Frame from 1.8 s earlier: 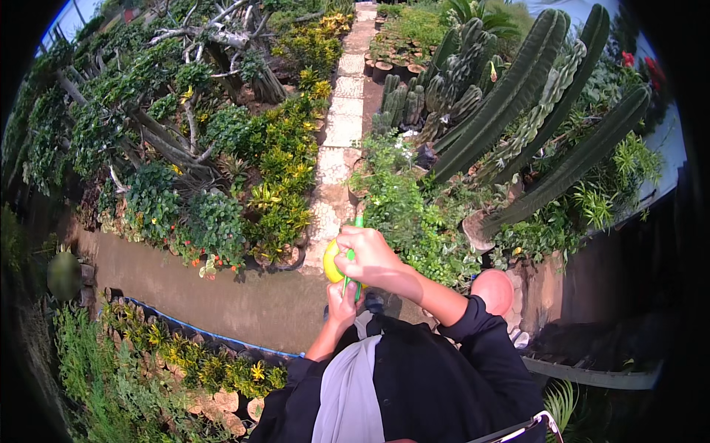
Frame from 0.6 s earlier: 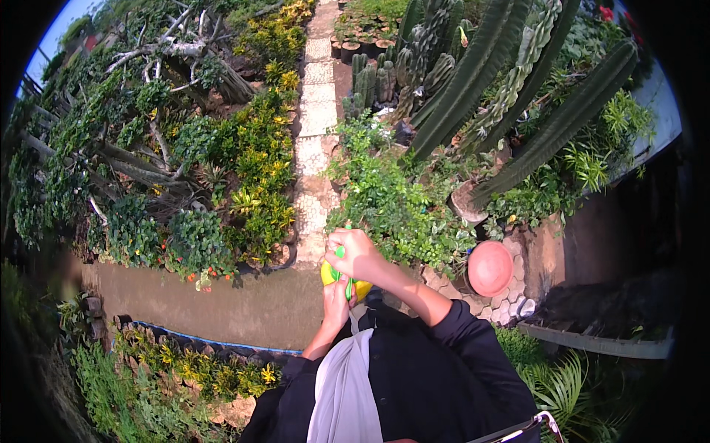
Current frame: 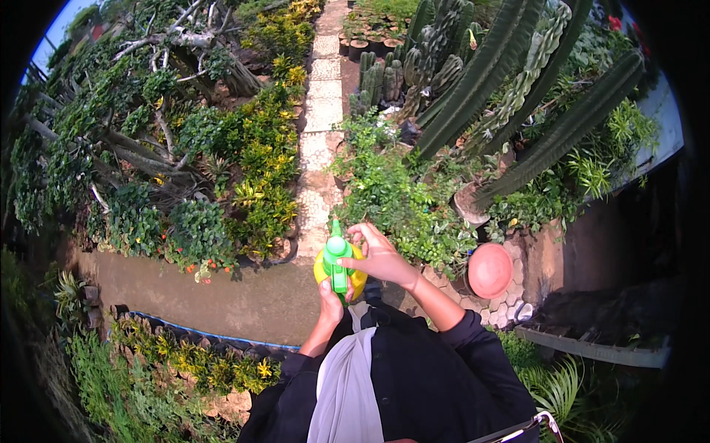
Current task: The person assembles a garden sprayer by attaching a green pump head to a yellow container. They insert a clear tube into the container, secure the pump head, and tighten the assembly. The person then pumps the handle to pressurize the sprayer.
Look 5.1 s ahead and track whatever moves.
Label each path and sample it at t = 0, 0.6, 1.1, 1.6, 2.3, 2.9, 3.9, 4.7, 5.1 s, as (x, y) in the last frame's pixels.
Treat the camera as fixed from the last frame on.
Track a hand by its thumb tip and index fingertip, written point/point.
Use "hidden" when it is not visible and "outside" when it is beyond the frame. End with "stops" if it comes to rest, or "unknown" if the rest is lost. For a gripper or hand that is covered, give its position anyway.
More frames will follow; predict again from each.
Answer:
yellow sprayer container: (339, 272) (325, 269) (315, 254) (313, 231) (309, 239) (313, 242) stops
green pump head with clear tube: (337, 255) (339, 251) (334, 248) (323, 236) (313, 235) (315, 241) (314, 245) (314, 241) (313, 239)
left hand: (318, 279)/(349, 285) (333, 287)/(353, 286) (347, 278)/(347, 275) (307, 267)/(305, 264) (323, 244)/(307, 231) (319, 246)/(309, 232) (320, 252)/(309, 233) (300, 256)/(299, 253) (310, 250)/(307, 239)
right hand: (342, 262)/(350, 231) (329, 266)/(345, 229) (329, 257)/(326, 236) (322, 244)/(317, 232) (314, 240)/(309, 231) (314, 250)/(320, 236) (319, 242)/(308, 238) (313, 255)/(312, 251) (319, 238)/(323, 235)

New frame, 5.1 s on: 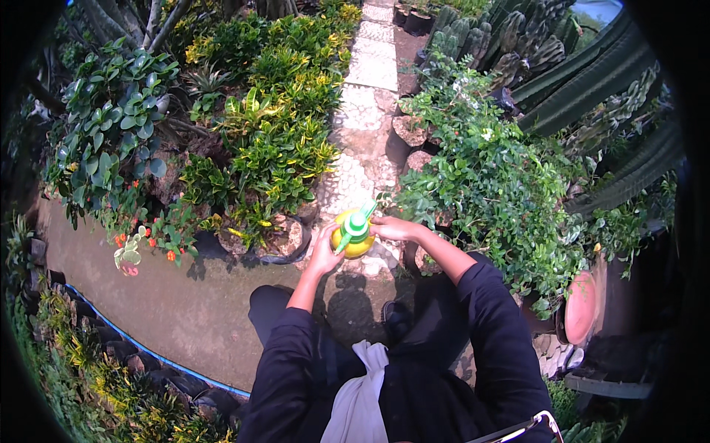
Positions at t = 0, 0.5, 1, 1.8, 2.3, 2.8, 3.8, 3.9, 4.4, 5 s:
green pump head with clear tube: (355, 227) (349, 228) (355, 226) (359, 204) (379, 158) (383, 160) (383, 138) (381, 139) (381, 135) (406, 127)
left hand: (341, 248)/(339, 226) (319, 248)/(317, 233) (310, 253)/(307, 240) (316, 253)/(313, 239) (322, 236)/(320, 222) (361, 218)/(354, 194) (349, 209)/(361, 204) (348, 210)/(361, 205) (360, 208)/(370, 200) (335, 192)/(358, 180)
right hand: (370, 227)/(372, 224) (340, 230)/(343, 218) (366, 262)/(369, 235) (345, 199)/(344, 190) (360, 148)/(363, 141) (365, 148)/(364, 143) (397, 62)/(403, 65) (398, 55)/(407, 59) (375, 86)/(383, 89) (416, 88)/(415, 97)

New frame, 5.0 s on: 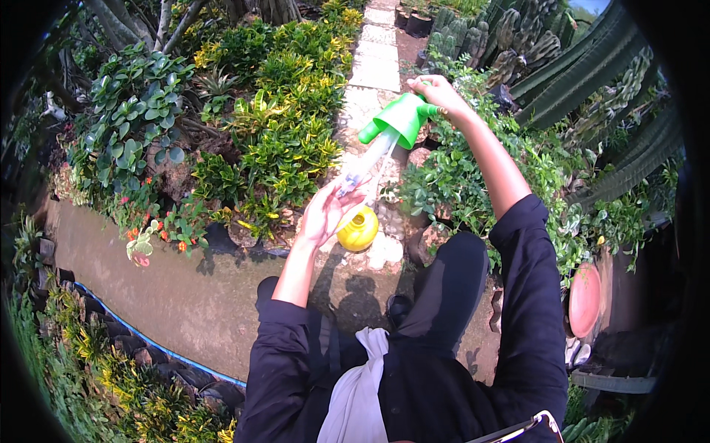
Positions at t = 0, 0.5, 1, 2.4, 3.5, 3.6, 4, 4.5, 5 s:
green pump head with clear tube: (401, 121) (409, 143) (410, 146) (396, 155) (374, 170) (371, 173) (360, 197) (357, 215) (358, 215)
left hand: (336, 182)/(358, 171) (343, 189)/(361, 173) (349, 188)/(365, 177) (337, 222)/(335, 211) (351, 230)/(346, 217) (352, 230)/(347, 216) (339, 238)/(336, 225) (364, 228)/(344, 206) (365, 231)/(358, 202)
right hand: (409, 85)/(409, 94) (420, 116)/(417, 122) (422, 118)/(420, 126) (406, 117)/(411, 119) (372, 138)/(378, 134) (368, 144)/(375, 139) (357, 178)/(361, 171) (355, 214)/(355, 199) (356, 220)/(363, 205)

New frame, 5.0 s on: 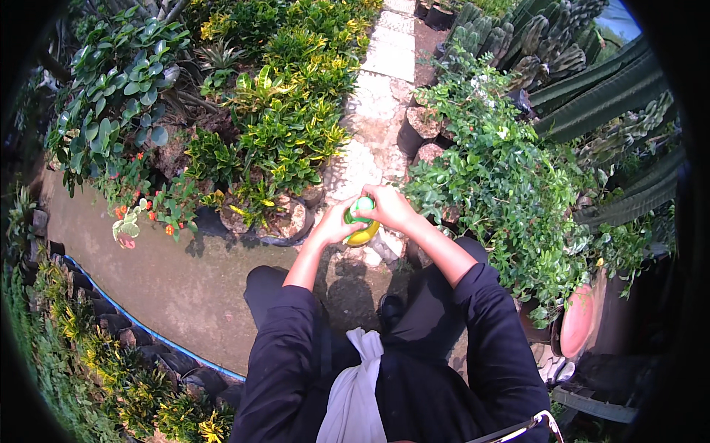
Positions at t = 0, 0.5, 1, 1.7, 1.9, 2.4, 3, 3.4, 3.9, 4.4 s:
left hand: (366, 228)/(362, 195) (313, 218)/(303, 203) (290, 222)/(284, 210) (295, 230)/(290, 221) (316, 234)/(314, 225) (356, 245)/(332, 214) (363, 241)/(344, 203) (368, 236)/(349, 202) stops
right hand: (358, 215)/(367, 200) (388, 236)/(388, 231) (379, 265)/(380, 261) (394, 225)/(395, 214) (373, 264)/(368, 258) (371, 224)/(379, 207) (359, 232)/(376, 218) (356, 207)/(363, 196) stops

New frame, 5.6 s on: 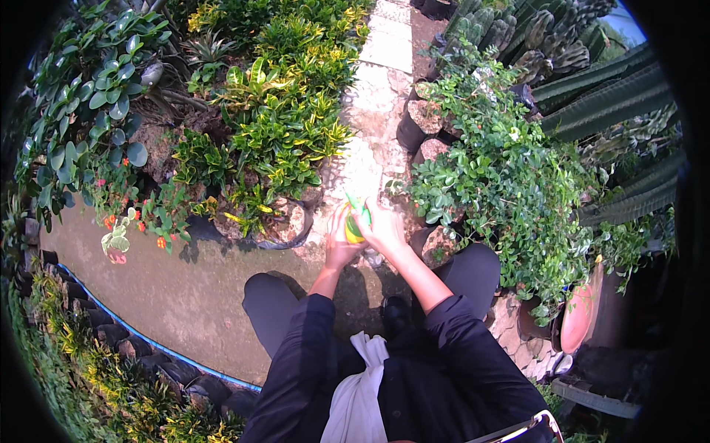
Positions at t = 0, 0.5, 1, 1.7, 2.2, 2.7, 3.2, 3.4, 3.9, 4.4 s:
left hand: (369, 240)/(348, 207) (369, 243)/(348, 207) (367, 243)/(348, 208) (367, 243)/(347, 207) (367, 242)/(346, 207) (370, 241)/(350, 207) (371, 240)/(351, 206) (372, 240)/(351, 204) (370, 240)/(351, 207) (337, 182)/(347, 181)
right hand: (360, 213)/(373, 208) (374, 230)/(368, 240) (372, 230)/(366, 240) (372, 229)/(366, 240) (370, 230)/(377, 223) (372, 194)/(383, 189) (358, 216)/(358, 204) (360, 209)/(363, 201) (360, 213)/(363, 209) (356, 214)/(356, 205)

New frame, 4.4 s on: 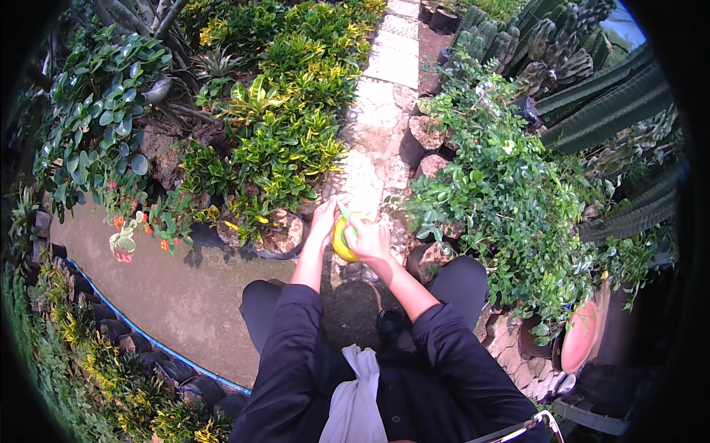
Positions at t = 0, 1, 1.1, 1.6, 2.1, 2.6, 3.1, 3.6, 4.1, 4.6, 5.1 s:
left hand: (335, 196)/(346, 195) (335, 204)/(342, 201) (336, 201)/(345, 198) (342, 198)/(347, 198) (343, 201)/(345, 200) (341, 199)/(342, 198) (340, 201)/(347, 196) (337, 208)/(342, 202) (340, 206)/(347, 202) (339, 202)/(346, 203) (339, 217)/(343, 208)
right hand: (350, 227)/(351, 218) (350, 222)/(351, 211) (350, 221)/(352, 213) (353, 217)/(358, 212) (352, 223)/(357, 219) (362, 204)/(370, 207) (354, 217)/(362, 216) (349, 226)/(353, 223) (361, 253)/(374, 239) (359, 253)/(370, 242) (363, 248)/(377, 236)

